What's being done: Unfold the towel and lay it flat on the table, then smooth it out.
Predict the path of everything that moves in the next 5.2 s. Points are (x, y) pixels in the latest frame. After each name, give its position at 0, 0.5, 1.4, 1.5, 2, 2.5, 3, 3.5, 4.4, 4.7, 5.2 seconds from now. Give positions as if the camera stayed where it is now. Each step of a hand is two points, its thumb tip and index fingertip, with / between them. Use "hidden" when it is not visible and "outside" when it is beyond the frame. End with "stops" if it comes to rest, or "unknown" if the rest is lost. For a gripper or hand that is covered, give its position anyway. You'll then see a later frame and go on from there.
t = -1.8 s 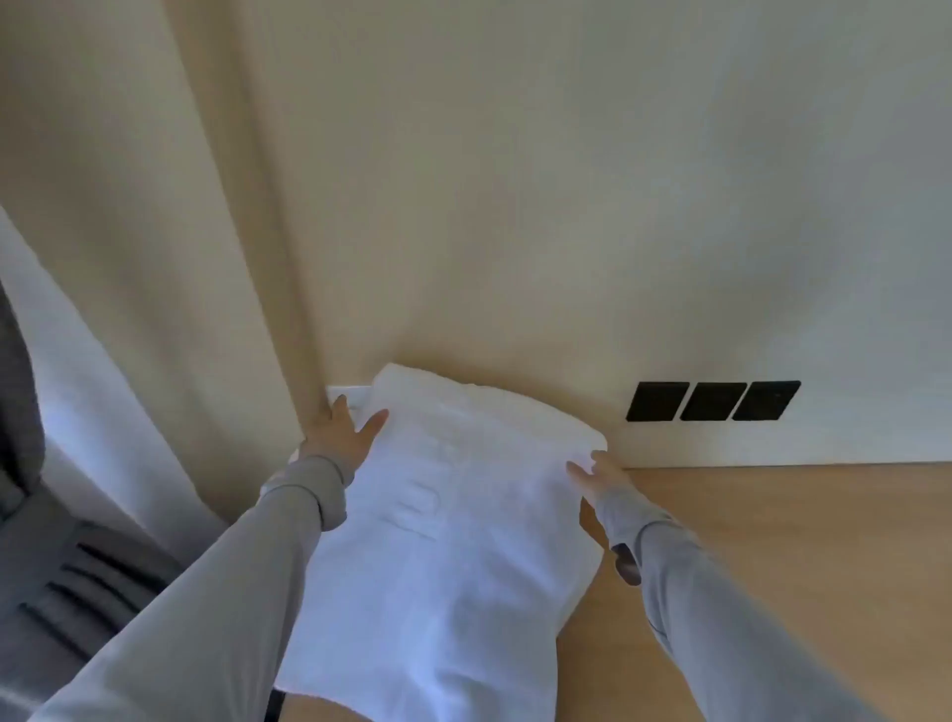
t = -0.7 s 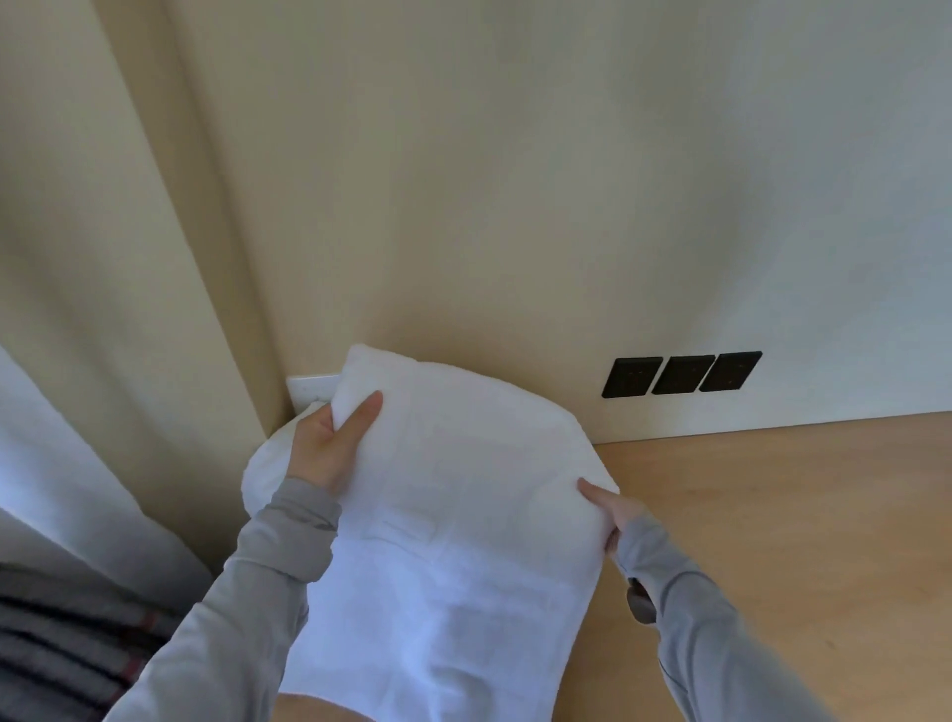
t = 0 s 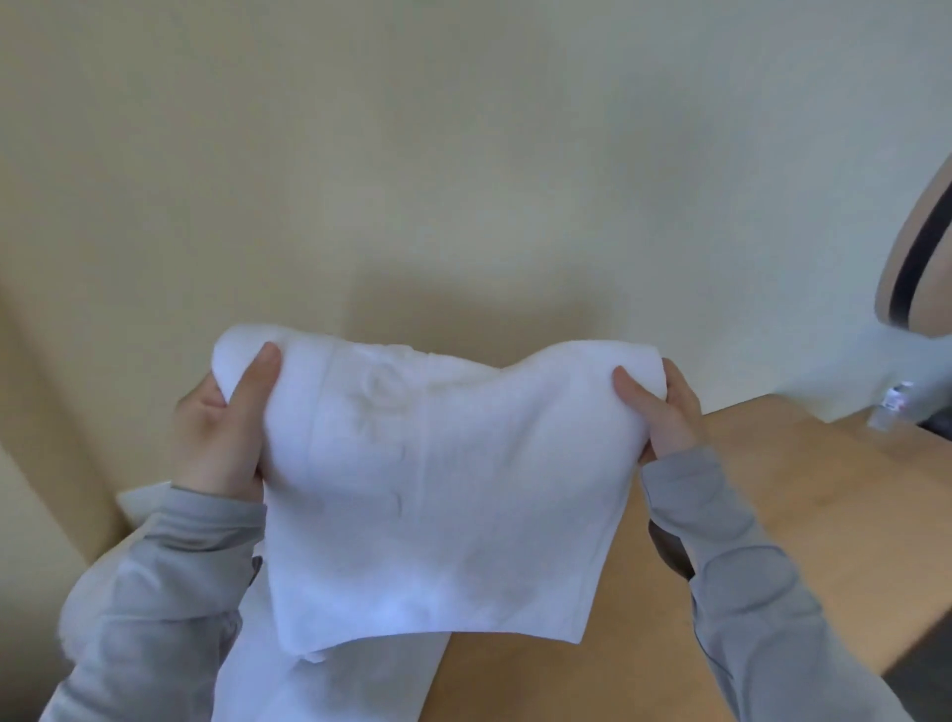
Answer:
white towel with embossed hotel logo: (439, 484) (798, 529) (710, 530) (706, 531) (702, 538) (745, 469) (729, 538) (718, 536) (706, 517) (681, 551) (658, 550)
left hand: (270, 343)/(276, 372) (645, 357)/(614, 403) (676, 458)/(641, 446) (662, 499)/(624, 491) (659, 565)/(633, 608) (648, 504)/(620, 517) (600, 553)/(568, 567) (611, 613)/(590, 639) (626, 671)/(621, 682) (631, 677)/(622, 682) (615, 689)/(615, 690)
right hand: (610, 369)/(616, 369) (945, 428)/outside (785, 539)/(777, 547) (781, 552)/(775, 558) (799, 519)/(784, 533) (793, 402)/(792, 394) (837, 566)/(854, 582) (849, 535)/(859, 553) (631, 532)/(615, 527) (551, 510)/(519, 517) (516, 509)/(517, 510)

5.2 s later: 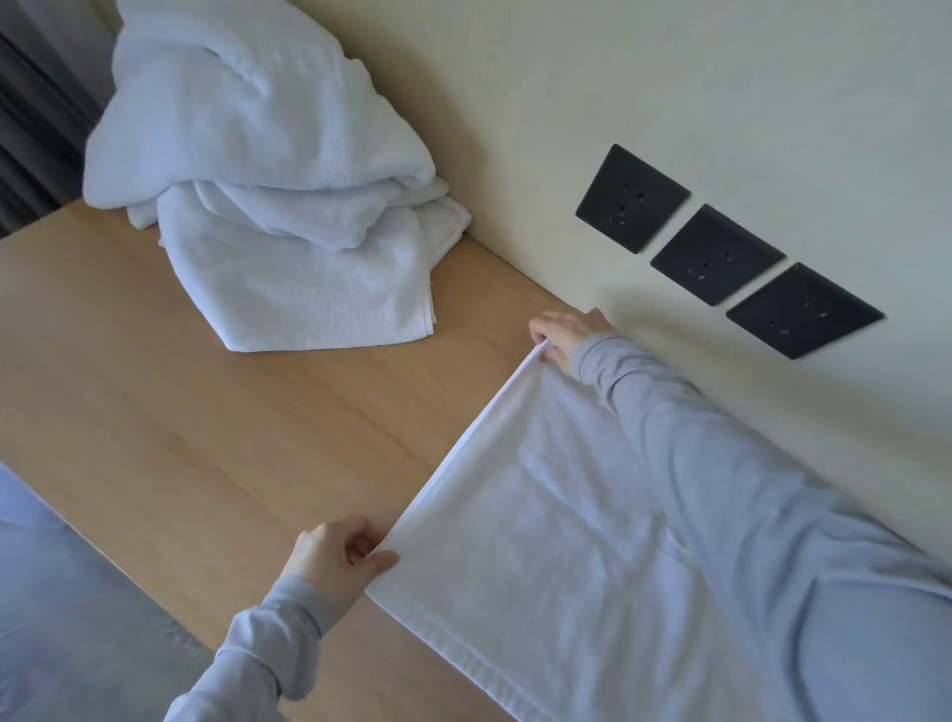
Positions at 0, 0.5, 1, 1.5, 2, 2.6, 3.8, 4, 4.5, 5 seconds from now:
white towel with embossed hotel logo: (610, 573) (639, 542) (602, 559) (665, 587) (696, 615) (673, 617) (697, 639) (705, 638) (709, 649) (711, 649)
left hand: (388, 558)/(381, 556) (483, 526)/(452, 503) (486, 547)/(458, 481) (483, 542)/(457, 478) (487, 538)/(456, 474) (496, 543)/(456, 473) (680, 638)/(655, 565) (679, 638)/(656, 565) (680, 643)/(659, 566) (697, 653)/(665, 569)
right hand: (546, 345)/(541, 344) (466, 477)/(449, 441) (527, 382)/(524, 347) (526, 521)/(524, 471) (585, 499)/(608, 454) (724, 593)/(736, 546) (840, 596)/(837, 553) (791, 567)/(815, 534) outside/(797, 686) outside

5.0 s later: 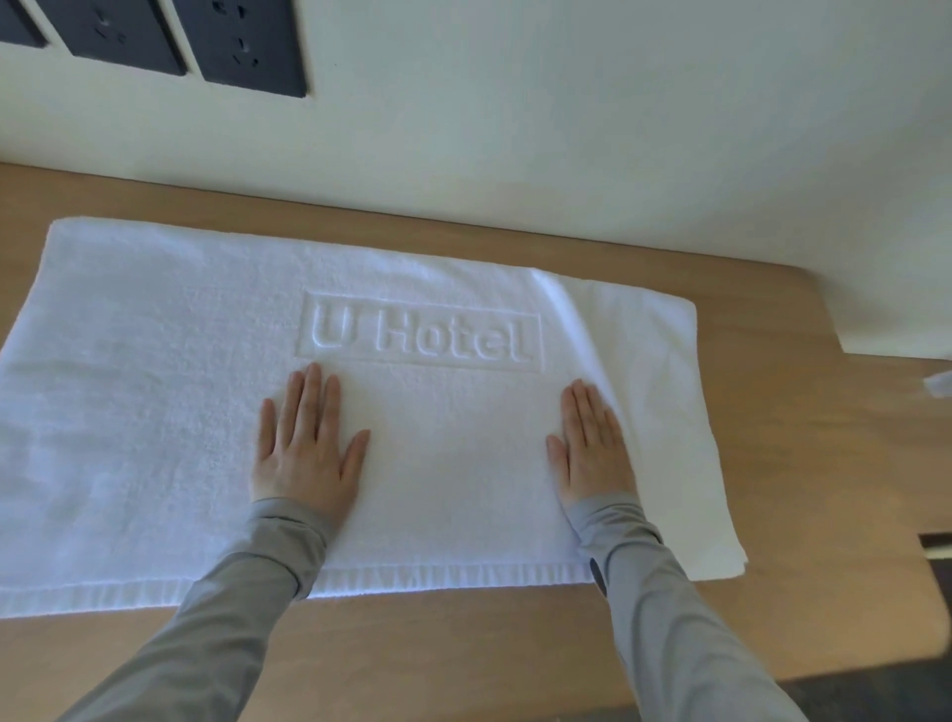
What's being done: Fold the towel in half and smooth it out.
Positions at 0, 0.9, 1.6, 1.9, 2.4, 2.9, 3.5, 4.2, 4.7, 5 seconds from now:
white towel with embossed hotel logo: (402, 417) (421, 411) (423, 413) (424, 413) (435, 408) (444, 409) (439, 413) (437, 411) stops
left hand: (362, 427)/(325, 376) (562, 424)/(525, 389) stops
right hand: (553, 434)/(570, 388) (687, 322)/(686, 321) (685, 293)/(690, 299) (683, 324)/(696, 333) (702, 370)/(717, 373) (701, 503)/(732, 499) (719, 544)/(747, 548) (724, 543)/(743, 557) (722, 420)/(735, 404) (598, 325)/(591, 303)

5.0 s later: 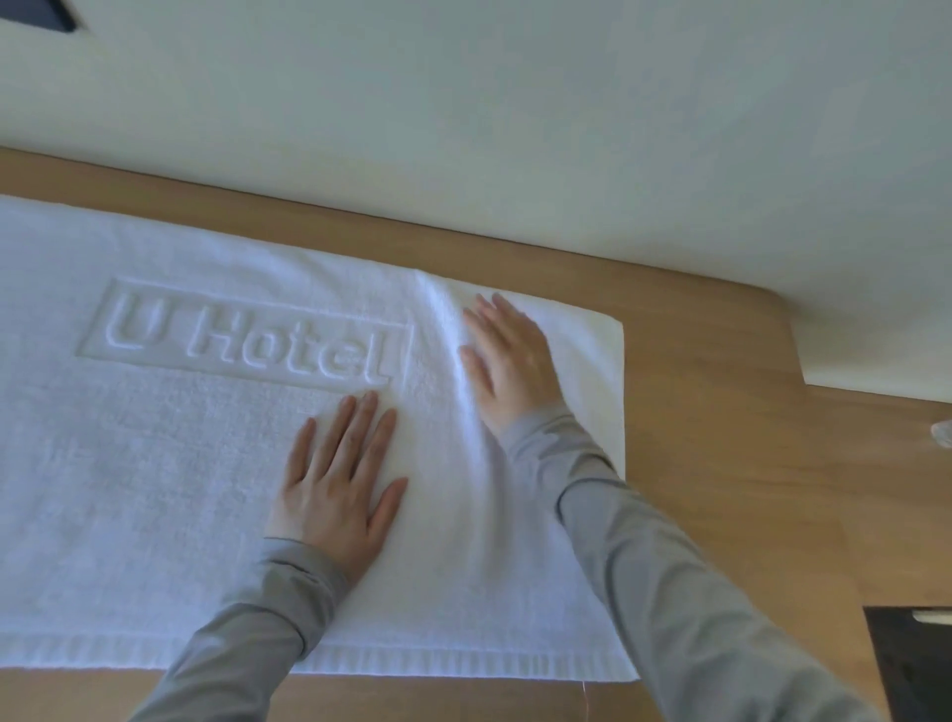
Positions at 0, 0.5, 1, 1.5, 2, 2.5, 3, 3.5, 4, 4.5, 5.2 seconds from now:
white towel with embossed hotel logo: (231, 432) (232, 432) (231, 435) (235, 433) (236, 433) (224, 434) (233, 436) (270, 469) (322, 484) (329, 511) outside
left hand: (399, 468)/(381, 413) (397, 468)/(380, 412) (396, 470)/(381, 412) (398, 475)/(381, 411) (399, 474)/(380, 412) (397, 474)/(380, 411) (404, 468)/(380, 415) (486, 621)/(390, 694) (574, 601)/(606, 639) (570, 646)/(573, 662) outside
right hand: (471, 345)/(472, 317) (550, 330)/(558, 292) (411, 451)/(429, 392) (495, 497)/(533, 444) (597, 486)/(624, 438) (575, 330)/(591, 294) (590, 325)/(598, 297) (590, 333)/(593, 314) (595, 328)/(602, 324) (588, 250)/(586, 251) (185, 67)/outside

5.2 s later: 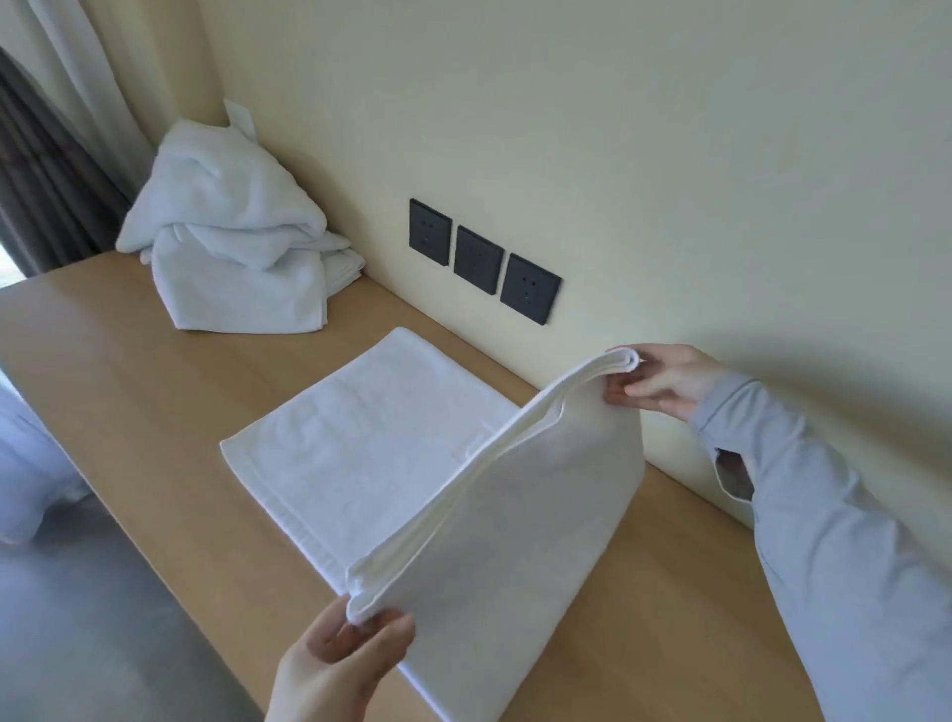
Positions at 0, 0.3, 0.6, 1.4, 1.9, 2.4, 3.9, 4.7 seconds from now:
white towel with embossed hotel logo: (461, 521) (405, 457) (363, 420) (376, 438) (375, 446) (370, 440) (378, 450) (388, 467)
left hand: (409, 629)/(401, 612) (306, 513)/(273, 567) (231, 433)/(238, 439) (269, 407)/(263, 416) (263, 412)/(240, 430) (317, 407)/(310, 399) (403, 511)/(370, 496) (304, 499)/(309, 520)
right hand: (625, 393)/(605, 362) (538, 309)/(540, 315) (440, 274)/(446, 283) (387, 336)/(372, 332) (371, 326)/(382, 328) (364, 395)/(364, 372) (419, 469)/(404, 434) (454, 375)/(491, 368)

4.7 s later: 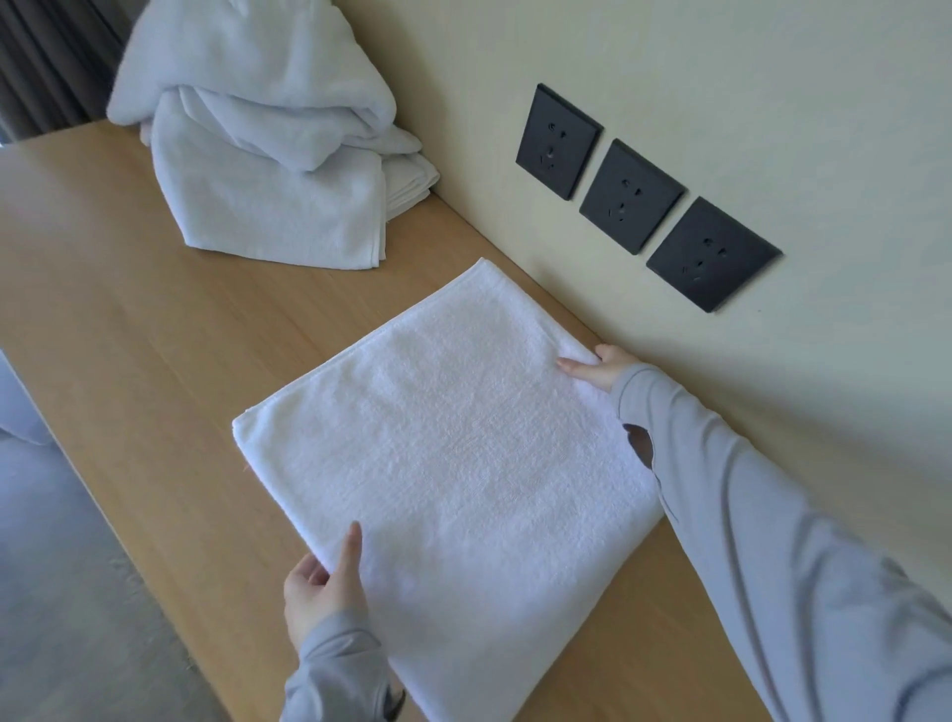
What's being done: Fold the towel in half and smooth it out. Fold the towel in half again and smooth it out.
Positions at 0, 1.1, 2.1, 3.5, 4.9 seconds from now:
white towel with embossed hotel logo: (461, 476) (600, 604) (572, 587) (666, 652) (606, 545)
left hand: (355, 523)/(360, 547) (550, 457)/(526, 405) (558, 412)/(561, 360) (476, 483)/(502, 436) (695, 576)/(697, 487)
right hand: (553, 357)/(595, 346) (742, 620)/(773, 624) (762, 579)/(796, 554) outside (814, 606)/(818, 633)

